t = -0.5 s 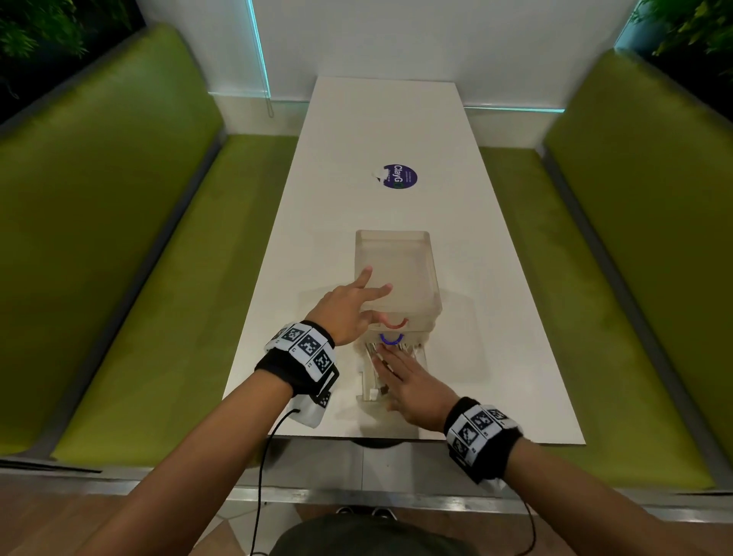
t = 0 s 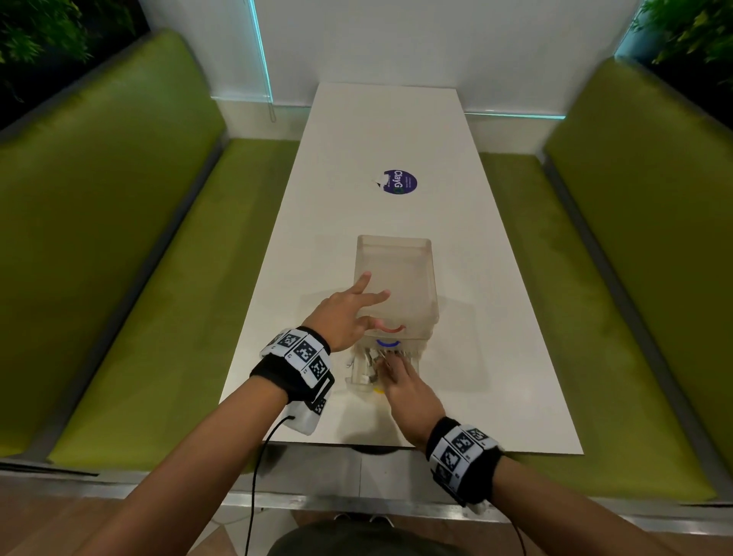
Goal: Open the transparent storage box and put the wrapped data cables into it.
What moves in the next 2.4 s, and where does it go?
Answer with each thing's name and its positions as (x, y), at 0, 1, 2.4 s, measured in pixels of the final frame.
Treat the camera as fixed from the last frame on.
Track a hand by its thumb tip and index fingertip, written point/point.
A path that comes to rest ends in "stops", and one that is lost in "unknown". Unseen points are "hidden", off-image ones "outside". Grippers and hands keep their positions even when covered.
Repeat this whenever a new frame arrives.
transparent drawer with yellow handle: (381, 369) (380, 365) (386, 347)
right hand: (397, 406)/(382, 374) (395, 402)/(377, 375) (395, 368)/(379, 356)

